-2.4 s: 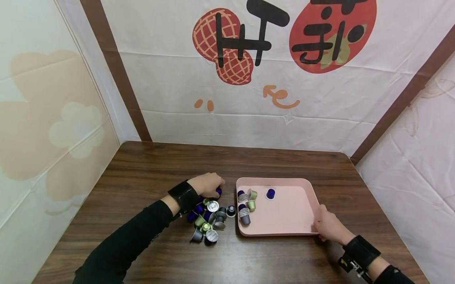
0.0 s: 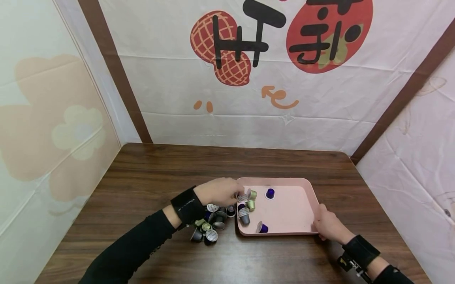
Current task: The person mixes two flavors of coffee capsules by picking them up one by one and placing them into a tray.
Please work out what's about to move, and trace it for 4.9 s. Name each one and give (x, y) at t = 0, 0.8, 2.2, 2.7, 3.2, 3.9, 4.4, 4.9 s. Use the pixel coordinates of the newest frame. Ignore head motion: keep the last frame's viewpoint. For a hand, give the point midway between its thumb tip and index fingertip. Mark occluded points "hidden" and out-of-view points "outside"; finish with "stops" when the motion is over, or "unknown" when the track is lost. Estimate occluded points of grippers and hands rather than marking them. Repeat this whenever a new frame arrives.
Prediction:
blue coffee capsule: (198, 200) (198, 200) (203, 191) (229, 189) (247, 198) (264, 205) (265, 213) (265, 213)
left hand: (229, 199) (188, 201) (195, 194) (222, 192) (239, 201) (256, 206) (260, 208) (230, 192)

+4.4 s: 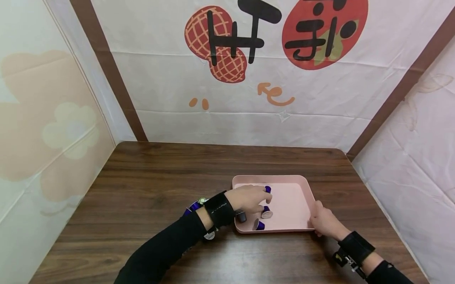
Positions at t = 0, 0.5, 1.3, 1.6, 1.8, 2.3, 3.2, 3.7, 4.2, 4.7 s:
blue coffee capsule: (209, 204) (209, 204) (212, 205) (213, 204) (214, 203) (215, 194) (243, 194) (255, 198) (262, 199) (257, 193)
left hand: (256, 206) (226, 190) (203, 205) (203, 205) (204, 204) (208, 193) (235, 196) (246, 199) (254, 201) (242, 192)

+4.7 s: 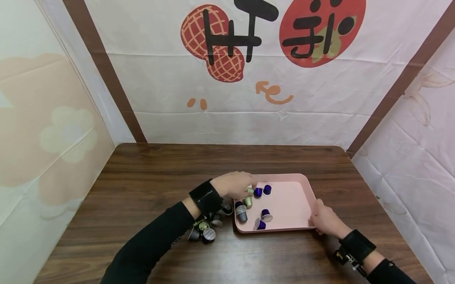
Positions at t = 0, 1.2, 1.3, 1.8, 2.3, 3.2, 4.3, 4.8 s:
blue coffee capsule: hidden (189, 215) (189, 215) (185, 212) (178, 206) (226, 190) hidden (255, 210)
left hand: (242, 191) (181, 212) (179, 214) (177, 209) (172, 207) (219, 192) unknown

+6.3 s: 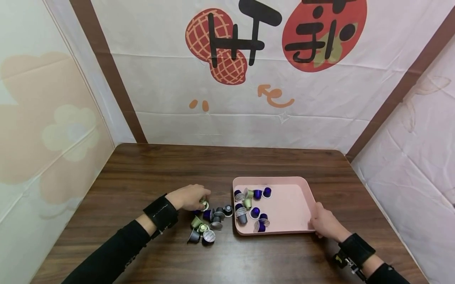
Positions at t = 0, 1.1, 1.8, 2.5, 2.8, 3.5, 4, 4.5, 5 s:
green coffee capsule: (204, 205) (214, 191) (246, 193) (261, 196) (264, 196) (262, 206) stops
left hand: (198, 205) (207, 192) (239, 194) (253, 198) (256, 198) (225, 190) (196, 200) (193, 204) (195, 206)

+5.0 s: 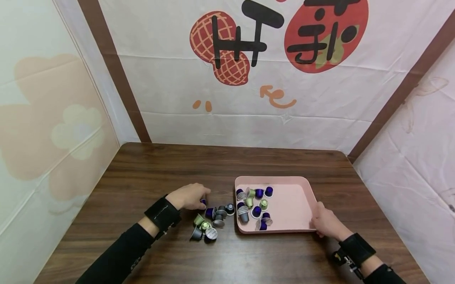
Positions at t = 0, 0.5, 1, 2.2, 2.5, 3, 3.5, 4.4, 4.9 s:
blue coffee capsule: (203, 203) (203, 202) (204, 195) (260, 193) (269, 197) (275, 198) (281, 204) (276, 220) (276, 220)
left hand: (198, 203) (198, 206) (198, 197) (252, 197) (259, 200) (266, 200) (271, 205) (240, 191) (209, 203)

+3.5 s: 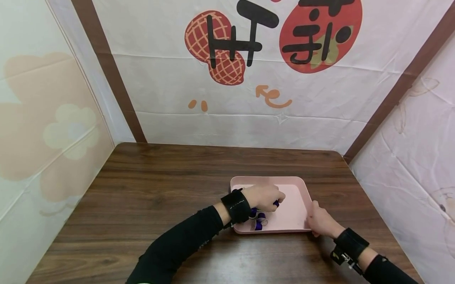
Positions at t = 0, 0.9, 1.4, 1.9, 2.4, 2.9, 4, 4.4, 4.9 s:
blue coffee capsule: (277, 204) (271, 220) stops
blue coffee capsule: (206, 214) (206, 214) (206, 214) (207, 208) (204, 197) (220, 189) (262, 194) (268, 195) (268, 206)
left hand: (266, 205) (235, 191) (204, 203) (201, 209) (197, 199) (212, 191) (254, 197) (261, 198) (261, 193)

